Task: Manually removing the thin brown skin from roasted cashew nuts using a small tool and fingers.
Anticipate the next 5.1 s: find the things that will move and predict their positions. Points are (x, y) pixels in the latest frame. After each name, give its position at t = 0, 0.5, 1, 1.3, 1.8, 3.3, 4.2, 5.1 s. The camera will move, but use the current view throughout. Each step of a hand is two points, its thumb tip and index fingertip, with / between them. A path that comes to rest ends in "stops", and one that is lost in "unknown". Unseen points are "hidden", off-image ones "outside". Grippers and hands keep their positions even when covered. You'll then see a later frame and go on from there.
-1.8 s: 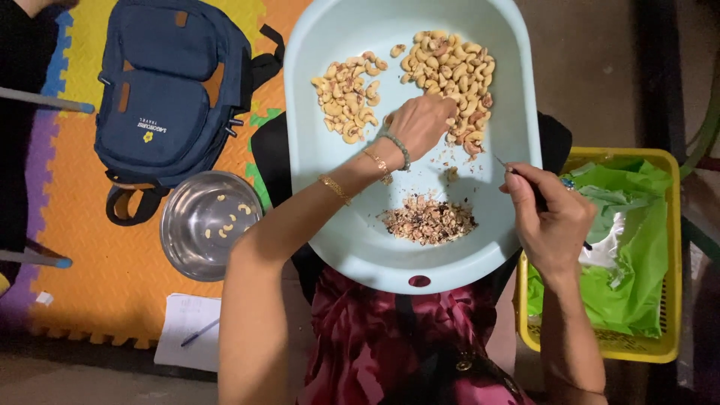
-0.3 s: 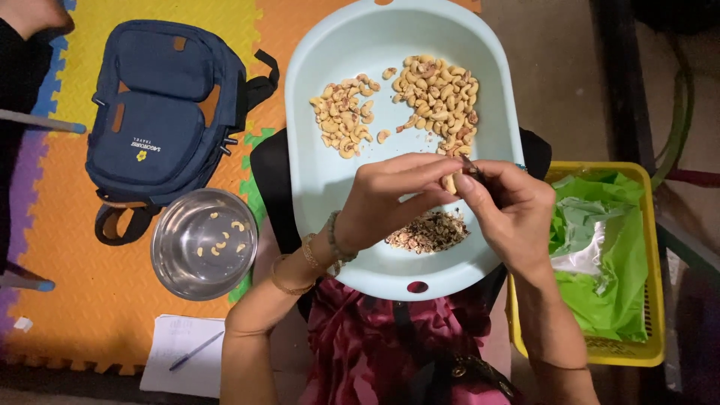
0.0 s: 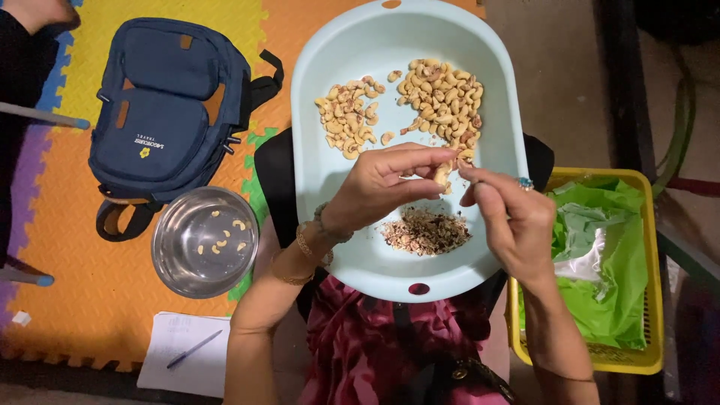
small black-handled peeling knife: (477, 180) (455, 187) (454, 189) (450, 191) (455, 192) (459, 191) (451, 191) (454, 201)
left hand: (436, 189)/(448, 154) (434, 191)/(445, 157) (432, 190)/(444, 158) (429, 195)/(439, 162) (427, 197)/(439, 166) (430, 197)/(445, 169) (432, 200)/(436, 169) (428, 204)/(436, 172)
right hand: (482, 182)/(463, 170) (466, 193)/(457, 180) (463, 195)/(456, 182) (462, 193)/(458, 181) (467, 196)/(459, 185) (466, 194)/(461, 183) (460, 189)/(457, 187) (462, 203)/(455, 193)

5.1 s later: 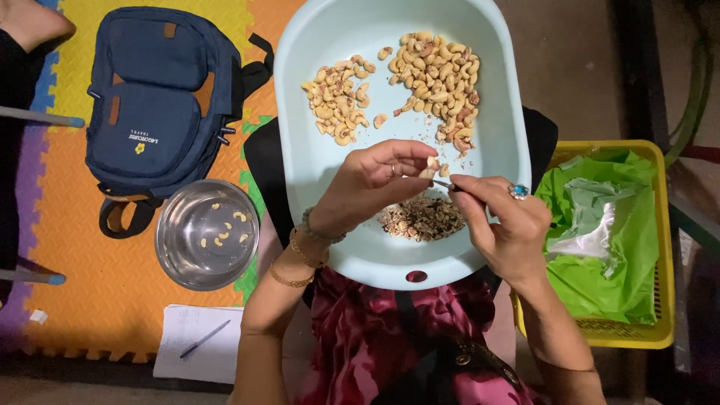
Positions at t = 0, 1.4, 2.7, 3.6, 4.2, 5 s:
small black-handled peeling knife: (451, 187) (448, 181) (438, 176) (444, 176) (439, 174) (445, 175)
left hand: (423, 191)/(431, 156) (422, 192)/(424, 165) (417, 181)/(417, 164) (416, 173)/(424, 150) (416, 177)/(421, 162) (418, 179)/(423, 162)
right hand: (459, 188)/(452, 178) (457, 181)/(452, 176) (454, 169)/(446, 174) (455, 176)/(446, 166) (448, 173)/(446, 171) (455, 175)/(451, 169)

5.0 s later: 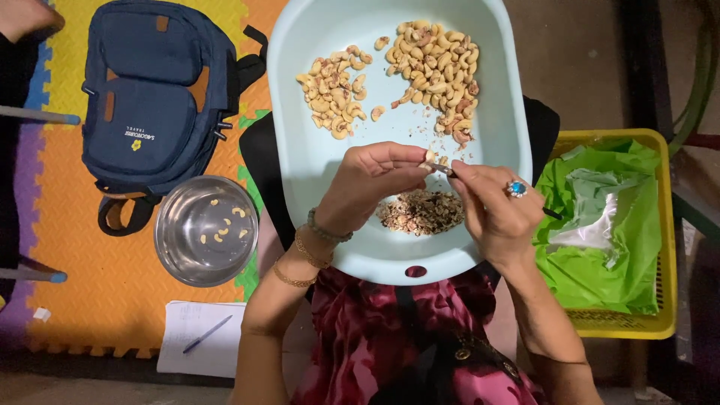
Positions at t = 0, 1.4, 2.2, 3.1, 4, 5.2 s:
small black-handled peeling knife: (448, 171) (452, 171) (455, 174) (464, 172) (465, 171) (459, 173)
cashew nut: (430, 161) (437, 156) (440, 160) (441, 164) (438, 160) (441, 152)
left hand: (420, 175)/(425, 158) (423, 172)/(430, 158) (426, 176)/(434, 163) (430, 181)/(437, 165) (430, 168)/(440, 148) (434, 153)/(434, 144)
right hand: (458, 171)/(454, 165) (459, 174)/(457, 165) (465, 177)/(458, 169) (470, 176)/(469, 170) stops

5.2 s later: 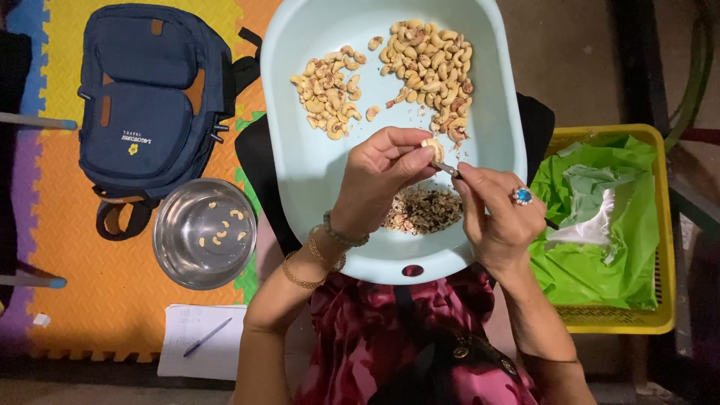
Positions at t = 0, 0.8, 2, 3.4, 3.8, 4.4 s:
cashew nut: (434, 150) (434, 151) (431, 152) (434, 165) (433, 162) (434, 158)
left hand: (426, 151)/(427, 142) (425, 153)/(426, 142) (424, 156)/(426, 145) (425, 166)/(431, 150) (422, 161)/(426, 147) (433, 181)/(431, 148)

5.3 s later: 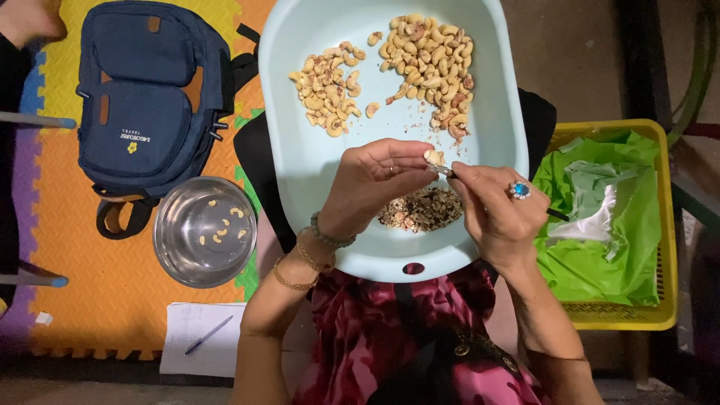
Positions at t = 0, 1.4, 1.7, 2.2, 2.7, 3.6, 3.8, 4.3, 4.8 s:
small black-handled peeling knife: (448, 172) (469, 164) (474, 152) (458, 160) (458, 162) (476, 166) (472, 174) (456, 187) (510, 160)
cashew nut: (433, 159) (453, 165) (453, 163) (444, 144) (442, 148) (194, 193) (247, 193) (431, 193) (473, 159)
left hand: (429, 180)/(430, 150) (444, 160)/(445, 154) (447, 178)/(452, 159) (439, 164)/(437, 143) (439, 164)/(435, 145) (184, 205)/(179, 198) (229, 221)/(233, 210) (414, 188)/(424, 170) (466, 179)/(472, 148)
right hand: (457, 171)/(453, 167) (454, 170)/(460, 152) (464, 164)/(464, 153) (467, 165)/(462, 147) (464, 162)/(461, 151) (482, 171)/(476, 159) (471, 190)/(474, 165) (439, 201)/(444, 186) (491, 170)/(491, 159)

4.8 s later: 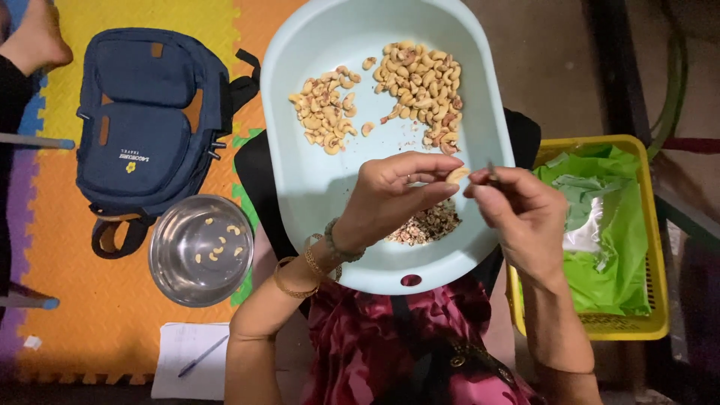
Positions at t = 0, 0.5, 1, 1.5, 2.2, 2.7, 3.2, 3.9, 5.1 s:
small black-handled peeling knife: (493, 175) (497, 186) (435, 190) (444, 187) (447, 185) (443, 182) (447, 192) (438, 192) (452, 177)
cashew nut: (457, 175) (296, 148) (419, 176) (432, 172) (436, 172) (429, 177) hidden hidden hidden
left hand: (451, 194)/(456, 165) (295, 154)/(292, 140) (414, 194)/(419, 170) (425, 194)/(428, 170) (430, 193)/(433, 171) (424, 198)/(426, 175) (200, 203)/(196, 202) (315, 134)/(325, 121) (437, 176)/(449, 153)
right hand: (476, 185)/(476, 175) (500, 188)/(487, 178) (441, 197)/(432, 183) (452, 194)/(443, 180) (453, 192)/(447, 179) (451, 184)/(447, 172) (452, 197)/(450, 187) (444, 199)/(444, 191) (461, 185)/(453, 173)

